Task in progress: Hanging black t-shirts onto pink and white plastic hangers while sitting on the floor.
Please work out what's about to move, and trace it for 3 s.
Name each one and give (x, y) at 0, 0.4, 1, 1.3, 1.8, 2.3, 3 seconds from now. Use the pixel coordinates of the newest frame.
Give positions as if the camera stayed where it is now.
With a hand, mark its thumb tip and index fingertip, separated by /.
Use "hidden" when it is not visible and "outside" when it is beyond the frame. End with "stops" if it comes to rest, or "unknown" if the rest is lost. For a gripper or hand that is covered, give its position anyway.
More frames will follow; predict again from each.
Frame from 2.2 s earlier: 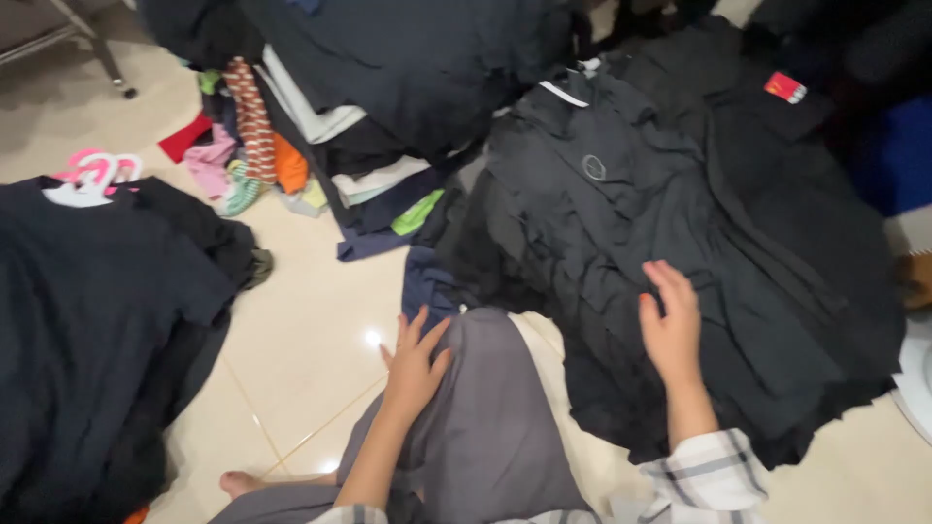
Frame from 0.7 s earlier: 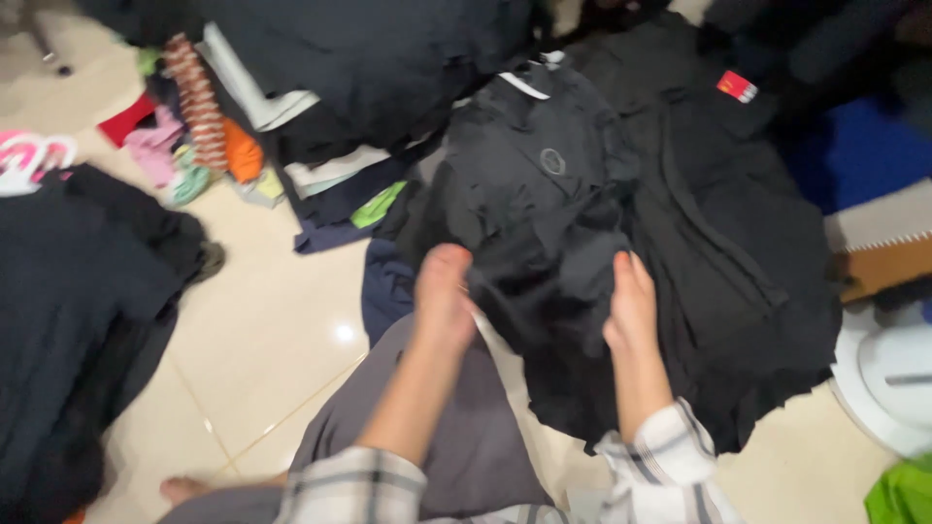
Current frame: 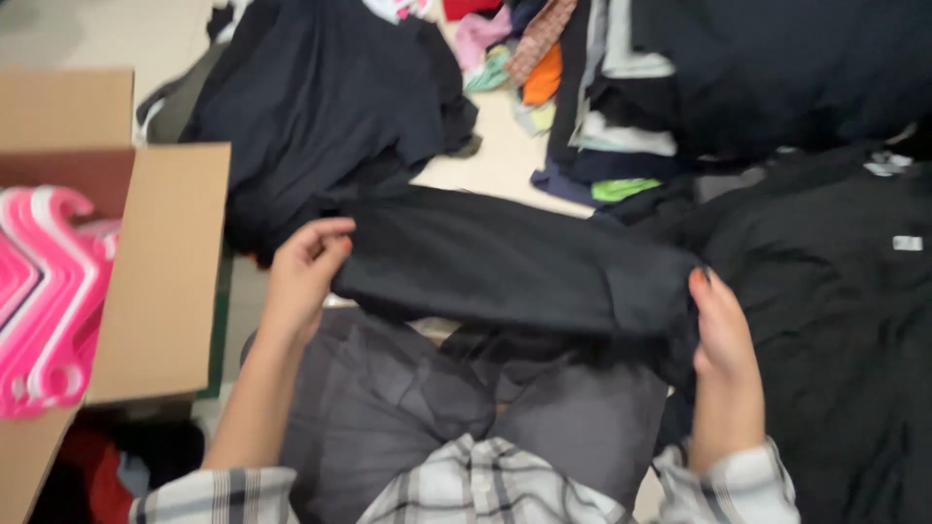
black t-shirt with round logo: (510, 265) (455, 365) (459, 336) (466, 317) (466, 299) (473, 323) (473, 323)
left hand: (347, 246)/(345, 226) (380, 418)/(387, 362) (437, 266)/(423, 237) (439, 263)/(423, 227) (436, 259)/(414, 225) (427, 267)/(410, 238) (360, 283)/(320, 240)
right hand: (698, 274)/(688, 256) (633, 424)/(620, 411) (509, 266)/(506, 257) (490, 250)/(496, 248) (484, 224)/(499, 184) (475, 265)/(486, 228) (432, 252)/(442, 201)

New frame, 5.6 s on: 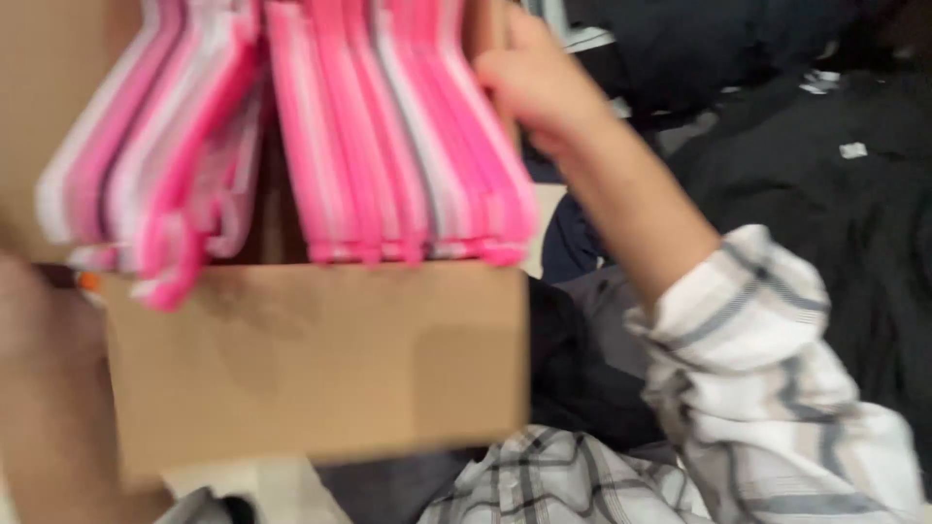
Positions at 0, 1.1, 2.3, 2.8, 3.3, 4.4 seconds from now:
cardboard box of hangers: (291, 189) outside outside outside outside outside
left hand: (19, 195)/(75, 156) (871, 328)/(861, 314) outside outside outside outside
right hand: (487, 80)/(457, 29) outside outside unknown

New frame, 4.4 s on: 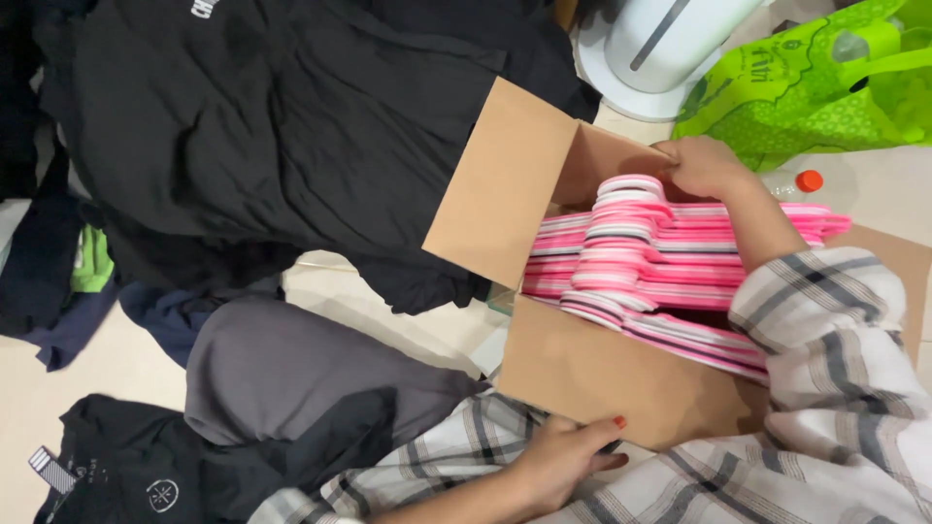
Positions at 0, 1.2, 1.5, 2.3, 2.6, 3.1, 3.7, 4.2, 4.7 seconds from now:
black t-shirt with round logo: (197, 480) (197, 480) (197, 480) (197, 480) (197, 480) (197, 480) (197, 480) (197, 480) (186, 510)
cardboard box of hangers: (663, 284) (640, 258) (640, 258) (640, 258) (640, 258) (640, 258) (640, 258) hidden hidden
pink plastic hanger: hidden hidden hidden hidden (709, 189) (724, 24) (67, 307) outside outside
left hand: (617, 424)/(626, 421) (81, 501)/(115, 435) (169, 440)/(176, 393) (597, 347)/(602, 285) (595, 366)/(597, 299) (523, 301)/(515, 219) outside outside outside
right hand: (672, 177)/(652, 162) (403, 199)/(349, 180) (482, 135)/(453, 110) (663, 182)/(645, 171) (665, 186)/(648, 181) outside outside outside outside

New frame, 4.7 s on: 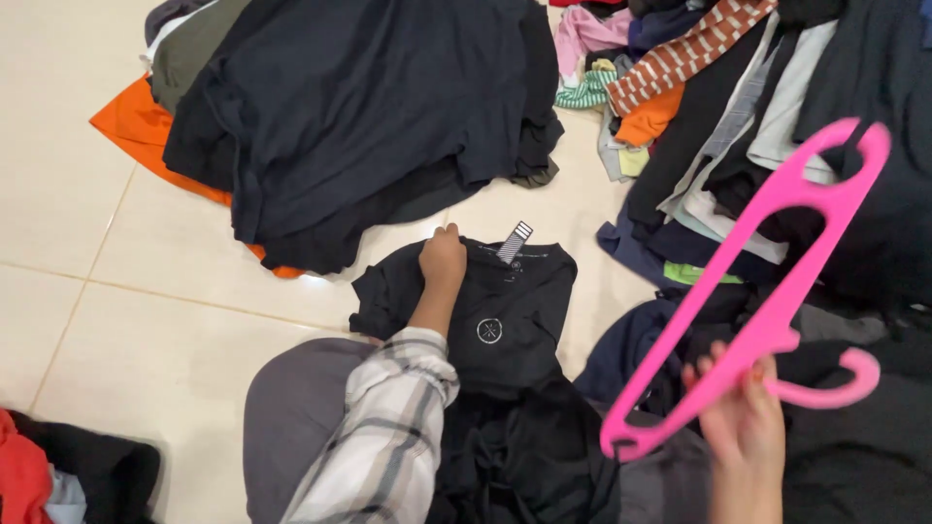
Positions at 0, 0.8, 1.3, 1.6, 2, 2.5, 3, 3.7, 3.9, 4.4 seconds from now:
black t-shirt with round logo: (495, 371) (467, 414) (501, 422) (497, 445) (486, 424) (481, 422) (498, 384) (546, 398) (537, 386) (531, 371)
pink plastic hanger: (750, 306) (679, 203) (858, 436) (852, 458) (756, 402) (714, 313) (546, 280) (542, 314) (575, 296) (559, 267)
left hand: (456, 242)/(452, 238) (402, 259)/(416, 258) (563, 317)/(556, 309) (619, 389)/(616, 378) (585, 317)/(579, 311) (551, 299)/(559, 303) (411, 235)/(415, 234) (421, 224)/(424, 227) (488, 288)/(487, 289) (455, 248)/(451, 246)
right hand: (756, 371)/(757, 351) (623, 252)/(598, 253) outside outside (792, 404)/(829, 403) (708, 329)/(713, 316) (571, 292)/(560, 285) (563, 330)/(556, 326) (593, 303)/(586, 297) (648, 322)/(653, 307)

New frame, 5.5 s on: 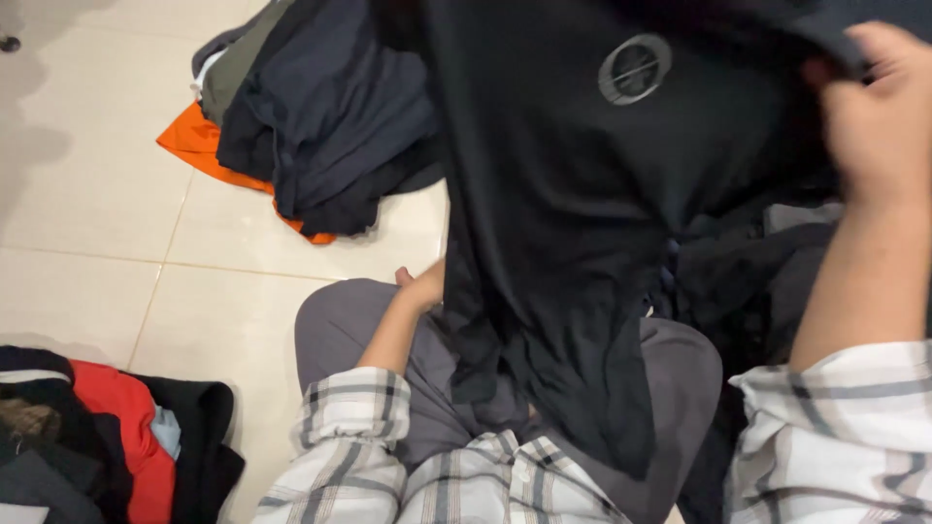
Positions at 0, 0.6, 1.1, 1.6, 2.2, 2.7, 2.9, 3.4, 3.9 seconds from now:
black t-shirt with round logo: (582, 204) (567, 119) outside outside (323, 11) (298, 39) (290, 61) (291, 102) (252, 115)
pile of shirts on hangers: (328, 116) (328, 116) (328, 116) (328, 116) outside (247, 19) (239, 45) (234, 95) (192, 117)
left hand: (479, 268)/(471, 255) (399, 280)/(407, 263) (193, 120)/(208, 103) (249, 43)/(198, 41) (247, 79)/(222, 98) (245, 124)/(225, 141) (238, 150)/(221, 166) (223, 219)/(167, 203) (203, 210)/(186, 213)
right hand: (818, 83)/(814, 42) (789, 81)/(789, 66) outside outside (471, 9)/outside (459, 46)/(494, 25) (453, 75)/(479, 47) (463, 83)/(489, 47) (406, 90)/(426, 53)

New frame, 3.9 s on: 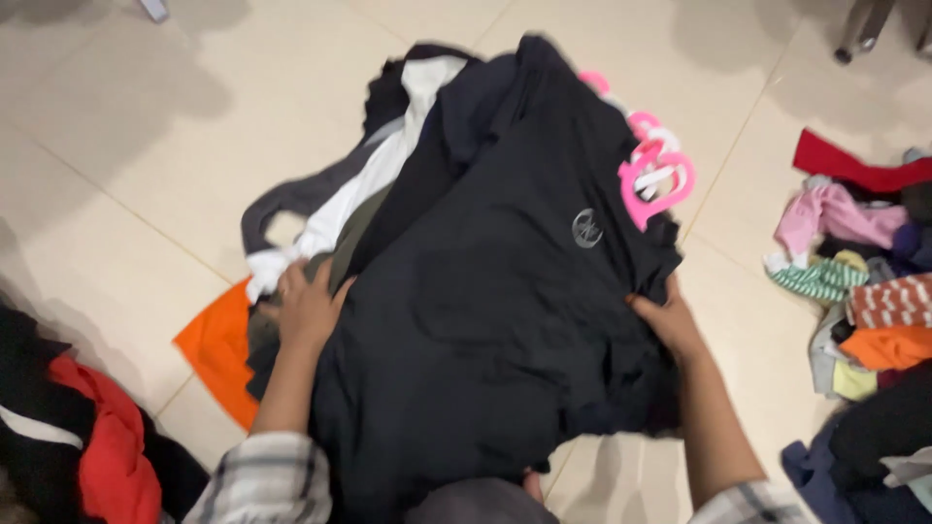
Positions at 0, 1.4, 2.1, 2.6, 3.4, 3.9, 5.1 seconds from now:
black t-shirt with round logo: (495, 298) (465, 393) outside stops
pink plastic hanger: (644, 196) (582, 227) (582, 227) hidden hidden hidden hidden
pile of shirts on hangers: (451, 298) (436, 462) hidden hidden hidden hidden hidden
left hand: (352, 278)/(332, 263) (332, 377)/(310, 341) outside outside unknown
right hand: (618, 293)/(653, 261) (557, 404)/(586, 357) outside unknown

